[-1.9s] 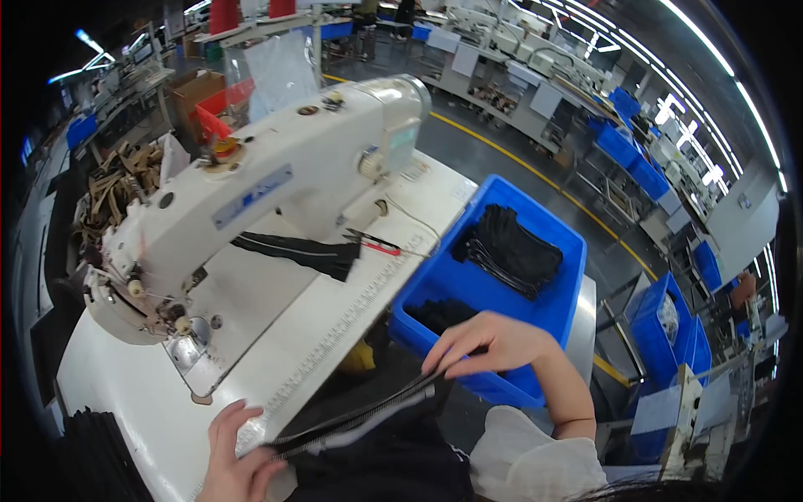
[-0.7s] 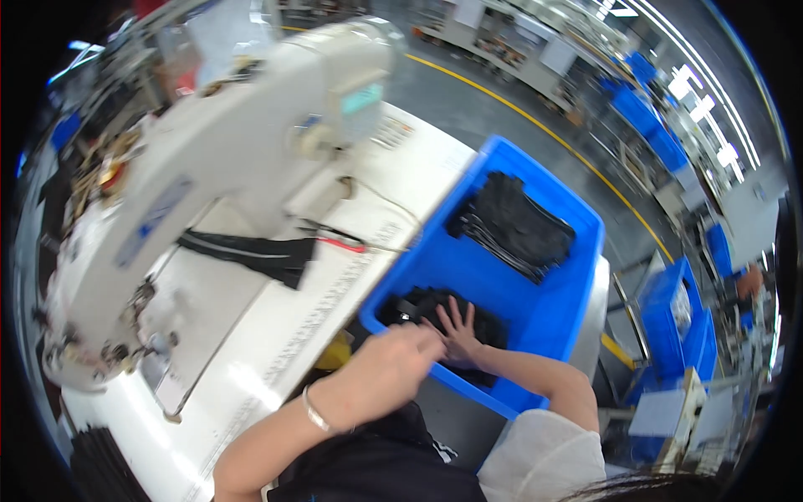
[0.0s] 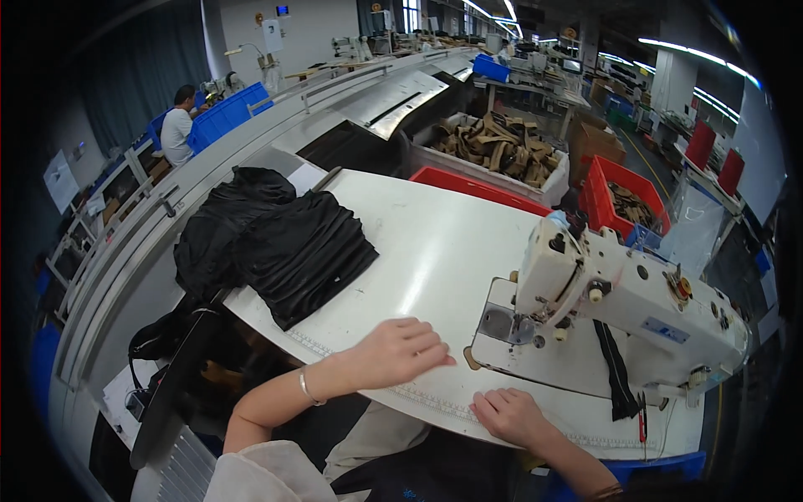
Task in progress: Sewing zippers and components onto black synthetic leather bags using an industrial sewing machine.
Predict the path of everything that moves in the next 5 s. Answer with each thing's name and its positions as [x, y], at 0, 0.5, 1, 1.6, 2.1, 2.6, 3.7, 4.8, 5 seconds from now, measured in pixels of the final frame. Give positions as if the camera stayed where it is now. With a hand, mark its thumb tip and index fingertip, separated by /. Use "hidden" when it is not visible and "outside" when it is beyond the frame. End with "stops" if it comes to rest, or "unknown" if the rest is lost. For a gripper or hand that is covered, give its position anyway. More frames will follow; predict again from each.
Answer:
black pouch with white labels: [299, 236] [291, 232] [293, 230] [424, 324] [419, 331] [403, 313] [408, 333] [464, 355] [463, 357]
left hand: [442, 360]/[434, 348] [253, 253]/[247, 245] [251, 281]/[248, 267] [342, 298]/[348, 293] [430, 350]/[444, 335] [409, 334]/[423, 321] [402, 302]/[415, 294] [513, 306]/[516, 299] [512, 305]/[517, 299]
right hand: [478, 408]/[485, 403] [368, 322]/[368, 312] [343, 214]/[341, 216] [391, 382]/[390, 366] [388, 436]/[375, 412] [440, 350]/[434, 333] [446, 368]/[428, 353] [480, 402]/[478, 383] [477, 402]/[474, 384]

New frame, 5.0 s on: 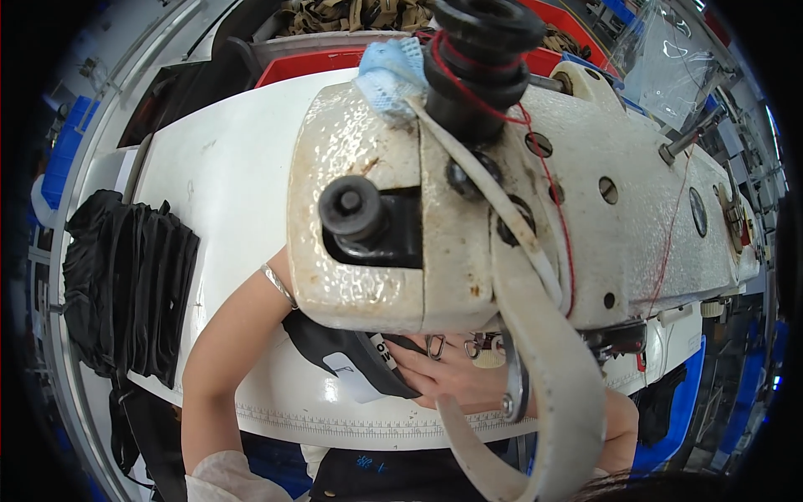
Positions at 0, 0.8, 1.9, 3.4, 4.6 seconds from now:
black pouch with white labels: [351, 354] [342, 322] [342, 322] [342, 322] [338, 314]
black zipper strip: hidden hidden hidden [418, 474] [472, 406]
left hand: [406, 230]/[411, 217] [430, 418]/[451, 405] [546, 211]/[545, 192] [401, 479]/[401, 469] [400, 400]/[414, 367]
right hand: [406, 387]/[391, 364] [560, 220]/[568, 199] [545, 175]/[548, 158] [429, 474]/[432, 468] [471, 419]/[473, 382]

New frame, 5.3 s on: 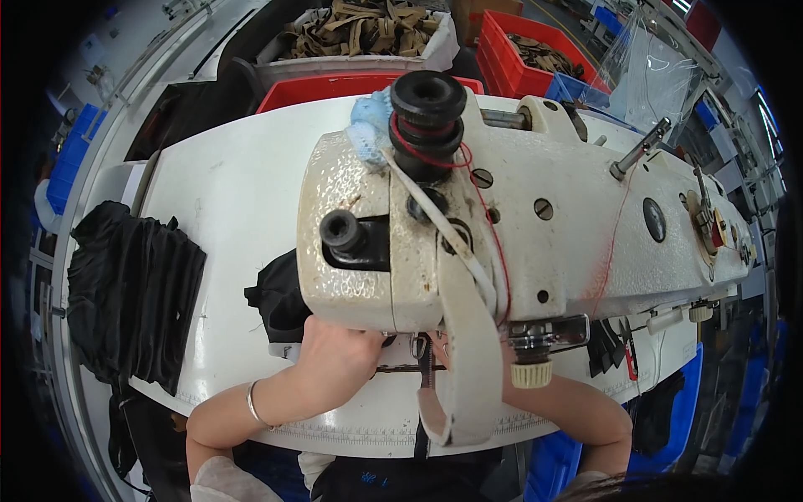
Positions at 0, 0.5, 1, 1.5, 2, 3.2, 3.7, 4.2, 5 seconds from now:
black pouch with white labels: [281, 299] [269, 288] [268, 283] [270, 284] [274, 287] [283, 273] [279, 276] [293, 294] [302, 350]
black zipper strip: [424, 395] [418, 407] [412, 411] [413, 412] [413, 408] [418, 406] [415, 400] [411, 400] [408, 415]
left hand: [379, 343]/[385, 329] [361, 364]/[381, 333] [363, 362]/[388, 341] [367, 361]/[391, 341] [368, 358]/[396, 339] [374, 347]/[396, 326] [378, 351]/[393, 327] [365, 353]/[365, 339] [373, 381]/[395, 360]
right hand: [440, 359]/[438, 348] [430, 384]/[414, 368] [426, 374]/[410, 355] [433, 369]/[419, 351] [435, 364]/[423, 345] [422, 361]/[414, 356] [457, 346]/[451, 337] [434, 363]/[417, 350] [432, 391]/[422, 378]

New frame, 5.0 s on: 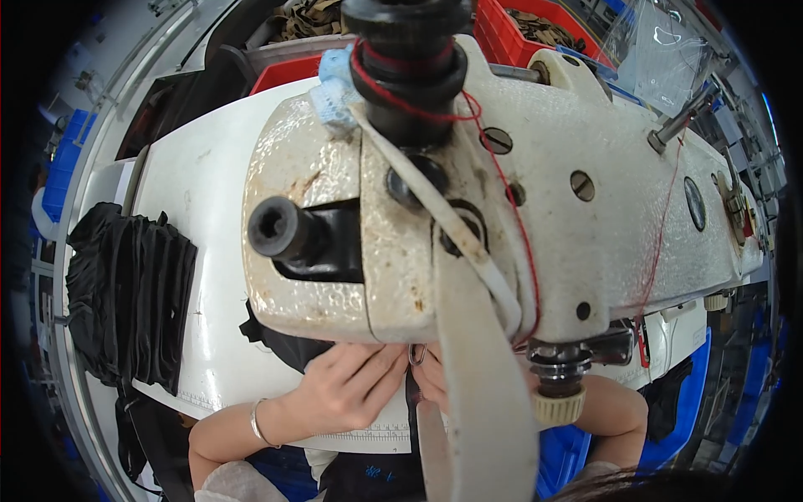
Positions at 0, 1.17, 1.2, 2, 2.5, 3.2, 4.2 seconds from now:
black pouch with white labels: [295, 348] [291, 274] [289, 276] [343, 345] [318, 305] [350, 353] [354, 352]
black zipper strip: [413, 408] [414, 381] [413, 382] [418, 368] [413, 363] [417, 380] [418, 368]
left hand: [374, 374]/[396, 352] [373, 336]/[391, 317] [375, 335]/[392, 316] [358, 445]/[366, 430] [277, 350]/[285, 336] [377, 454]/[394, 435] [393, 446]/[410, 430]
right hand: [437, 382]/[426, 368] [439, 359]/[415, 340] [438, 368]/[411, 349] [440, 459]/[420, 443] [437, 458]/[427, 441] [440, 459]/[429, 447] [440, 469]/[431, 450]

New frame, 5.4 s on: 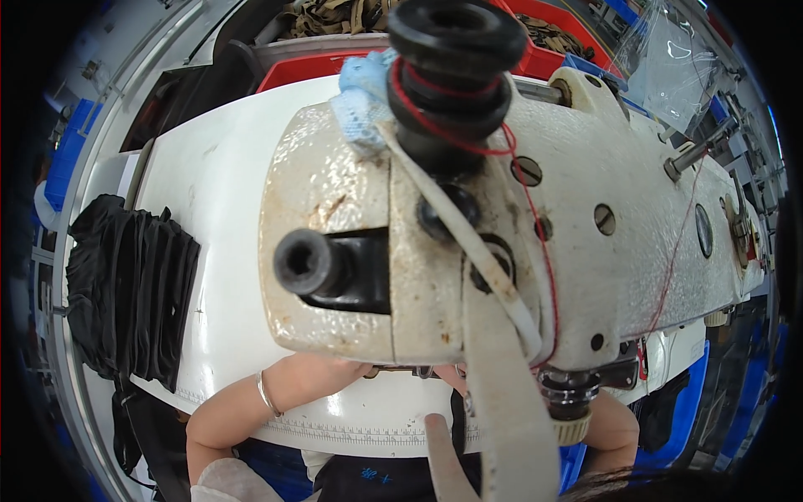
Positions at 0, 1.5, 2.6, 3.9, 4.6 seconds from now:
black pouch with white labels: hidden [296, 222] [258, 356] [272, 261] [277, 311]
black zipper strip: [458, 420] [460, 433] [383, 413] [415, 397] [429, 432]
left hand: [368, 354]/[388, 336] [379, 315]/[389, 303] [363, 358]/[349, 312] [393, 280]/[407, 231] [226, 294]/[234, 286]
right hand: [436, 374]/[420, 354] [452, 333]/[446, 324] [378, 345]/[368, 342] [452, 353]/[422, 329] [329, 334]/[313, 315]

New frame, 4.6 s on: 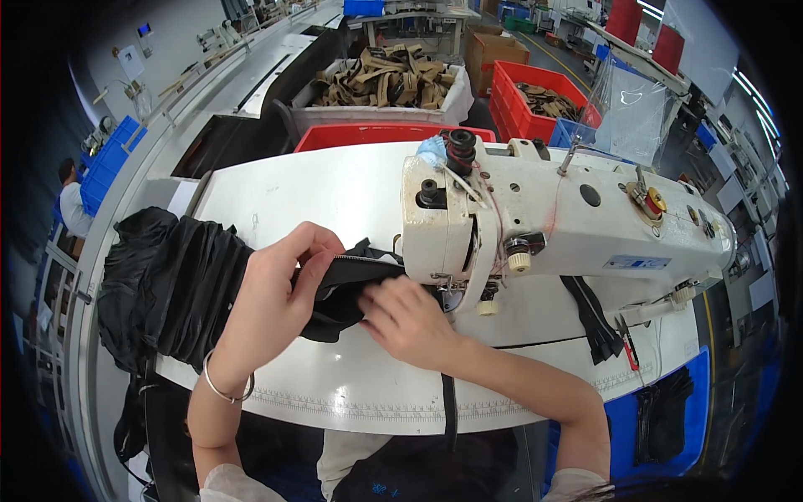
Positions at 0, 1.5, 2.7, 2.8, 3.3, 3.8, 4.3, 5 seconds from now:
black pouch with white labels: [345, 289] [356, 317] [356, 294] [357, 295] [341, 285] [339, 304] [312, 306] [311, 315]
black zipper strip: [449, 402] [449, 402] [449, 402] [449, 402] [449, 402] [436, 363] [423, 384] [427, 394]
left hand: [325, 258]/[332, 253] [349, 331]/[354, 319] [378, 319]/[370, 310] [376, 319]/[370, 307] [373, 336]/[388, 311] [400, 337]/[421, 302] [389, 348]/[407, 324] [394, 356]/[414, 329]
right hand: [373, 325]/[364, 304] [390, 331]/[392, 320] [401, 314]/[396, 302] [407, 317]/[399, 303] [410, 360]/[402, 332] [440, 433]/[424, 394] [448, 363]/[437, 355] [436, 381]/[431, 371]

